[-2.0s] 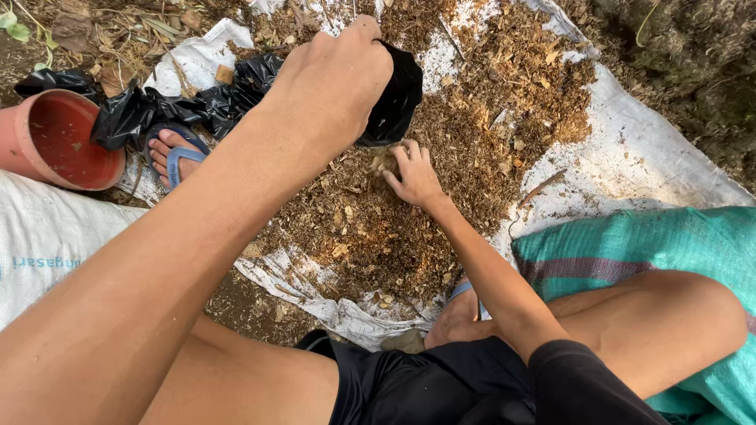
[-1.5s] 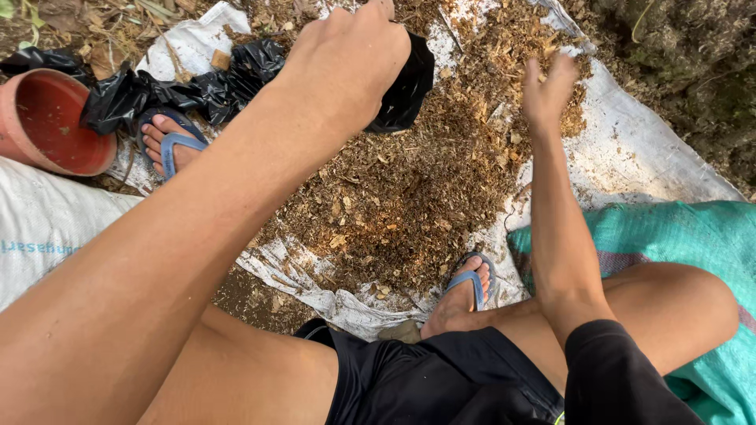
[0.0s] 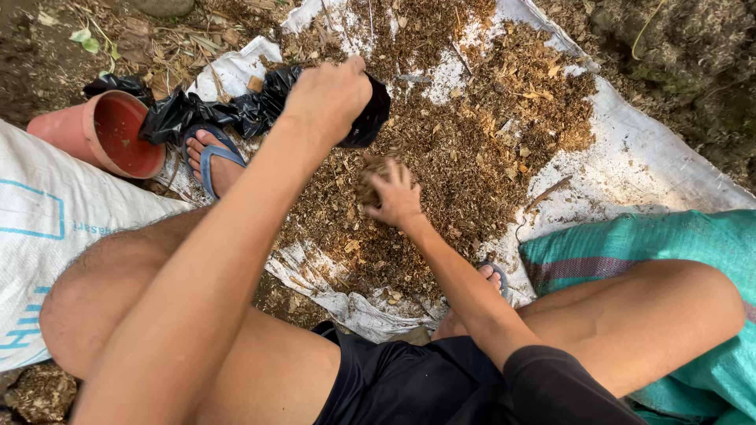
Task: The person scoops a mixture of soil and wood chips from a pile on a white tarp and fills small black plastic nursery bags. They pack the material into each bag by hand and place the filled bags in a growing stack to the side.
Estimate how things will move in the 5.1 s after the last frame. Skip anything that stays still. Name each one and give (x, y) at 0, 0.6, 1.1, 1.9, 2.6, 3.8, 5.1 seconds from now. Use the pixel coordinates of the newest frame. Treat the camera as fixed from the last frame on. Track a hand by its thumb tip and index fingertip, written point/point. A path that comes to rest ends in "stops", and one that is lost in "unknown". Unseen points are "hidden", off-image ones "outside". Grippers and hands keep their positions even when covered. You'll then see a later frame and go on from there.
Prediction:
black plastic nursery bag: (367, 113) (400, 199) (416, 193) (405, 199) (399, 195) (397, 193) (393, 198)
left hand: (334, 110)/(346, 98) (381, 208)/(384, 178) (403, 209)/(403, 182) (389, 181)/(387, 167) (381, 196)/(377, 178) (378, 198)/(365, 184) (376, 194)/(367, 192)
right hand: (375, 214)/(370, 178) (452, 187)/(456, 178) (447, 168)/(431, 168) (441, 234)/(444, 214) (420, 205)/(411, 183) (432, 215)/(435, 208) (409, 215)/(396, 204)

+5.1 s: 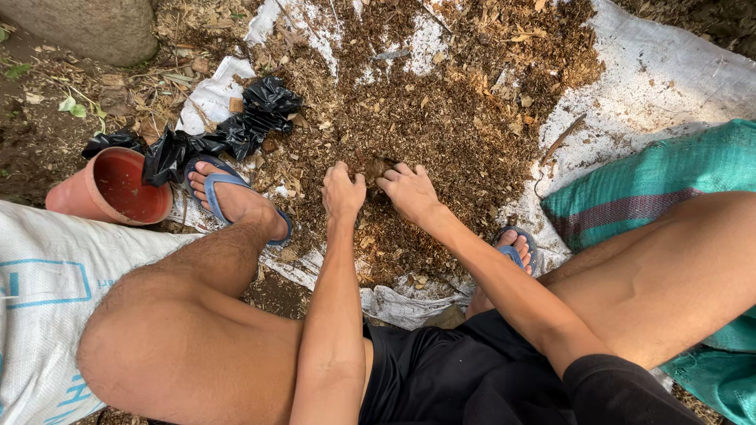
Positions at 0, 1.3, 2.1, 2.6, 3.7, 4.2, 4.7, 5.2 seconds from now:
black plastic nursery bag: (377, 177) (387, 180) (382, 185) (387, 186) (397, 184) (394, 188) (394, 182) (393, 177)
left hand: (360, 177)/(352, 177) (379, 201)/(364, 171) (368, 204)/(354, 186) (372, 188)/(360, 178) (370, 180)/(365, 185) (369, 182)/(365, 185) (369, 185)/(365, 187) (377, 182)/(374, 168)
right hand: (396, 190)/(381, 182) (395, 179)/(395, 165) (419, 239)/(417, 200) (420, 163)/(422, 167) (416, 180)/(419, 180) (414, 189)/(418, 190) (413, 187)/(417, 185) (401, 193)/(404, 180)

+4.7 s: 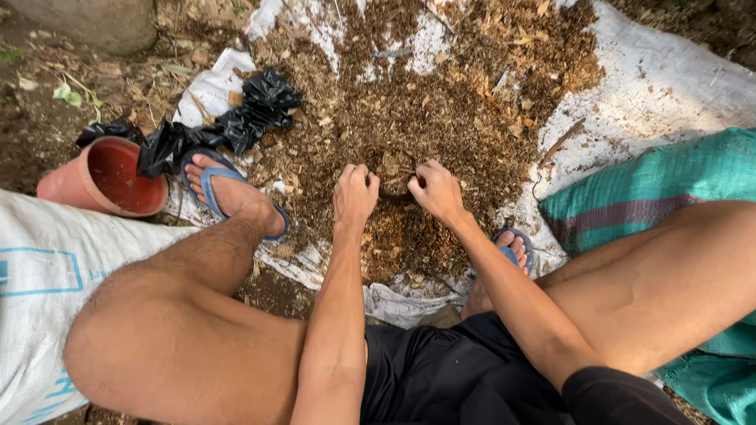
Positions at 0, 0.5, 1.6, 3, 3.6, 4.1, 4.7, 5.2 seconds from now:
left hand: (369, 178)/(365, 180) (377, 175)/(375, 161) (361, 153)/(365, 164) (378, 179)/(373, 191) (389, 188)/(369, 177) (384, 179)/(378, 163) (380, 173)/(366, 169) (381, 176)/(375, 182)
right hand: (413, 182)/(417, 179) (401, 187)/(405, 174) (426, 166)/(427, 179) (426, 168)/(431, 173) (455, 180)/(454, 176) (413, 178)/(402, 161) (406, 182)/(404, 169) (409, 170)/(421, 160)

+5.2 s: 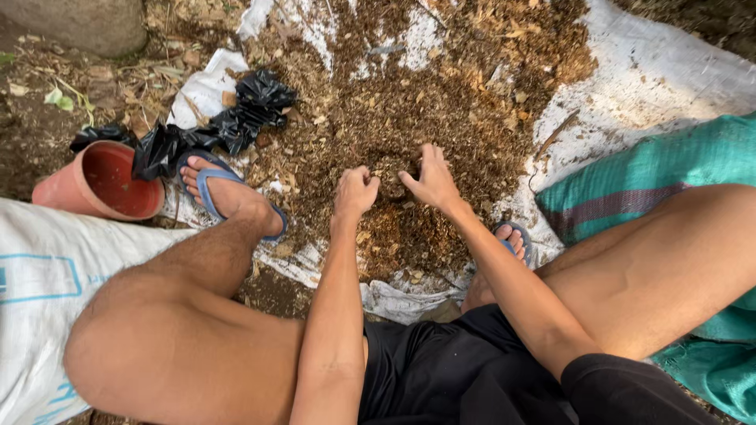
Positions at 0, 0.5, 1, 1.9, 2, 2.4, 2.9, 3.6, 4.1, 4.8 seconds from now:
black plastic nursery bag: (393, 175) (405, 176) (552, 110) (546, 130) stops
black plastic nursery bag: (265, 92) (265, 92) (265, 92) (265, 92) (265, 92) (295, 100) (444, 134) (437, 139) (433, 119) (471, 133)
left hand: (375, 182)/(370, 187) (387, 174)/(381, 183) (374, 184)/(371, 186) (319, 167)/(308, 138) (299, 146)/(291, 116) (305, 128)/(306, 115) (433, 141)/(436, 141) (386, 125)/(380, 128) (389, 101)/(386, 115) (427, 141)/(416, 129)
right hand: (403, 175)/(415, 165) (424, 176)/(429, 185) (564, 137)/(558, 140) (555, 153)/(550, 161) (534, 165)/(531, 172) (477, 144)/(475, 146) (453, 137)/(457, 117) (482, 126)/(481, 129) (475, 117)/(473, 124) (494, 106)/(481, 120)

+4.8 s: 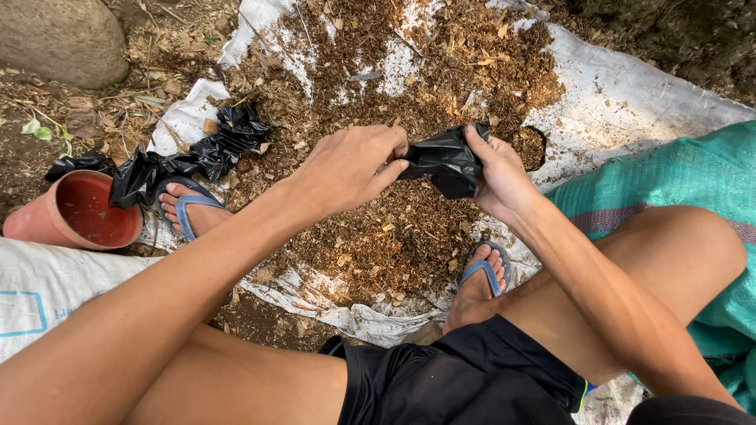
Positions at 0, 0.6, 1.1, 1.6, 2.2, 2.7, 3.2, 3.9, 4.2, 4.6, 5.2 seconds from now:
black plastic nursery bag: (446, 159) (432, 152) (430, 152) (420, 142) (446, 190) (433, 204) (397, 278) (337, 124) (263, 89) (237, 85) (245, 84)
left hand: (404, 167)/(393, 154) (382, 120)/(375, 131) (381, 135)/(381, 150) (365, 121)/(357, 141) (399, 153)/(393, 176) (384, 188)/(379, 200) (429, 236)/(422, 236) (306, 133)/(309, 112) (219, 93)/(223, 75) (193, 86)/(197, 72) (203, 86)/(204, 65)
right hand: (471, 129)/(459, 143) (482, 123)/(466, 131) (464, 153)/(448, 141) (444, 170)/(442, 169) (440, 189)/(431, 181) (440, 228)/(432, 207) (426, 277)/(426, 276) (421, 135)/(415, 123) (348, 148)/(349, 124) (320, 183)/(311, 164) (358, 151)/(366, 144)

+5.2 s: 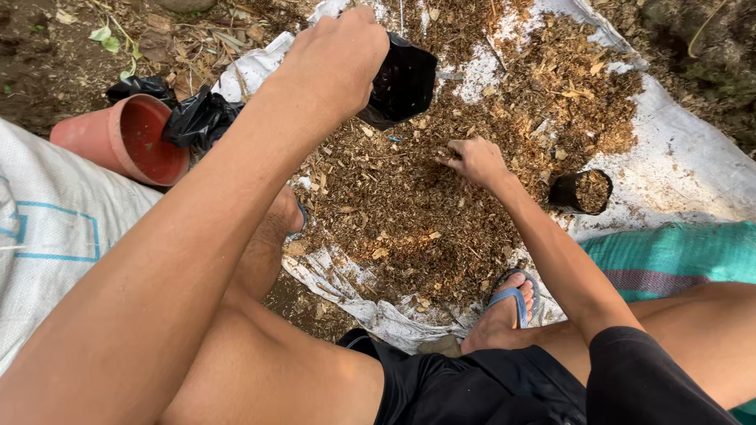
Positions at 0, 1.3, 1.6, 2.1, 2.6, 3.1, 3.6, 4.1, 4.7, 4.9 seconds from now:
black plastic nursery bag: (399, 81) (393, 85) (390, 80) (387, 96) (393, 101) (390, 107) (392, 128) (443, 207) (452, 210) (446, 213)
left hand: (353, 71)/(362, 49) (347, 77)/(358, 57) (342, 70)/(352, 53) (345, 84)/(352, 71) (352, 91)/(356, 79) (354, 102)/(355, 81) (357, 111)/(367, 104) (416, 209)/(427, 188) (435, 220)/(440, 193) (428, 225)/(436, 195)
right hand: (444, 164)/(452, 158) (377, 125)/(380, 94) (391, 204)/(382, 181) (414, 208)/(424, 170) (476, 186)/(483, 161) (483, 168)/(496, 163) (438, 219)/(437, 197) (473, 225)/(472, 209) (466, 195)/(456, 193) (480, 205)/(481, 188)

